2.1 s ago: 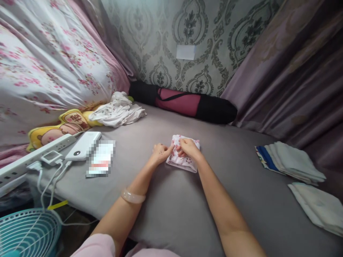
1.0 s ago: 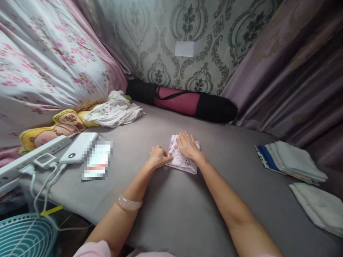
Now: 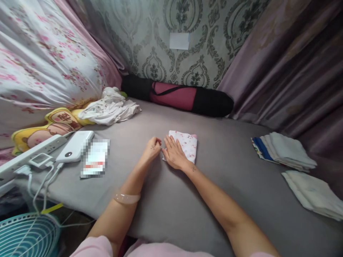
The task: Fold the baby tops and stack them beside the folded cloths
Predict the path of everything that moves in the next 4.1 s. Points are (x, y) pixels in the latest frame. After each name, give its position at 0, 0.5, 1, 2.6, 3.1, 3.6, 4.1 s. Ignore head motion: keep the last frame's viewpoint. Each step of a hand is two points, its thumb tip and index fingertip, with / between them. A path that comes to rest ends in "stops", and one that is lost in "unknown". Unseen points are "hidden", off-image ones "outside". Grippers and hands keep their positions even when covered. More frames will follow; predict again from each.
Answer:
pink-patterned folded baby top: (181, 148) (182, 147) (182, 148) (181, 138) (192, 141) stops
left hand: (157, 143)/(161, 142) (174, 147)/(166, 147) (177, 143)/(169, 147) (184, 128)/(181, 127) (199, 134)/(196, 131) (202, 132)/(202, 128) (212, 144)/(208, 138)
right hand: (163, 149)/(164, 139) (182, 149)/(185, 140) (186, 148)/(186, 140) (222, 136)/(212, 136) stops

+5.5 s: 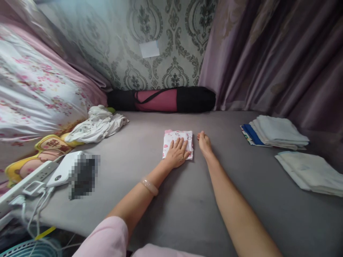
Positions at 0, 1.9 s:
left hand: (190, 153)/(187, 142) (112, 171)/(109, 168)

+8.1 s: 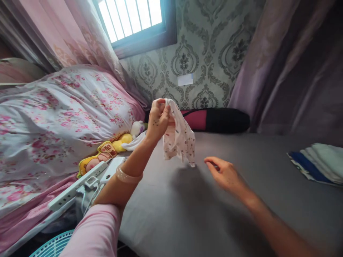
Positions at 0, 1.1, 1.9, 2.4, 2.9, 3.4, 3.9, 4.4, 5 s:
cream printed long-sleeve baby top: hidden (197, 154) (217, 182) (218, 183) (214, 183) (214, 179) stops
right hand: (209, 163)/(204, 162) (216, 153)/(216, 147) (224, 162)/(224, 169) (229, 168)/(223, 167) (226, 169)/(225, 171) (236, 170)/(236, 172) (237, 168)/(237, 169) (242, 172)/(242, 173) (241, 172)/(241, 173)

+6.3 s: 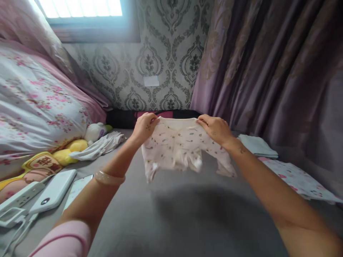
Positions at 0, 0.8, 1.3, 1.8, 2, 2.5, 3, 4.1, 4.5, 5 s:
cream printed long-sleeve baby top: (180, 143) (181, 142) (185, 145) (181, 137) (184, 133) (179, 146) (177, 179) (176, 172) (177, 169) (178, 167)
left hand: (163, 122)/(160, 124) (166, 126)/(164, 126) (171, 123)/(170, 125) (167, 113)/(165, 117) (163, 111)/(163, 114) (154, 119)/(154, 114) (136, 144)/(143, 135) (166, 148)/(164, 149) (166, 146)/(163, 147) unknown
right hand: (196, 123)/(196, 123) (197, 130)/(197, 133) (195, 127)/(196, 130) (199, 116)/(198, 119) (201, 113)/(200, 117) (204, 120)/(204, 121) (223, 147)/(216, 146) (190, 150)/(192, 151) (190, 148)/(192, 148) (201, 144)/(199, 151)

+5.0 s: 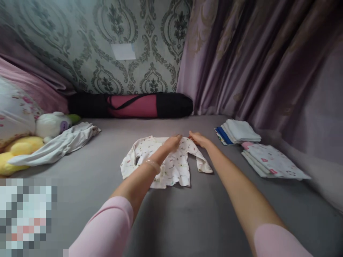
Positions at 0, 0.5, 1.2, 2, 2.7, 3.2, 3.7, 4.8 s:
right hand: (189, 132)/(187, 139) (195, 149)/(198, 149) (215, 145)/(216, 146) (195, 142)/(194, 138) (204, 152)/(210, 147) (194, 145)/(195, 140) (163, 142)/(161, 141) (143, 145)/(142, 140)

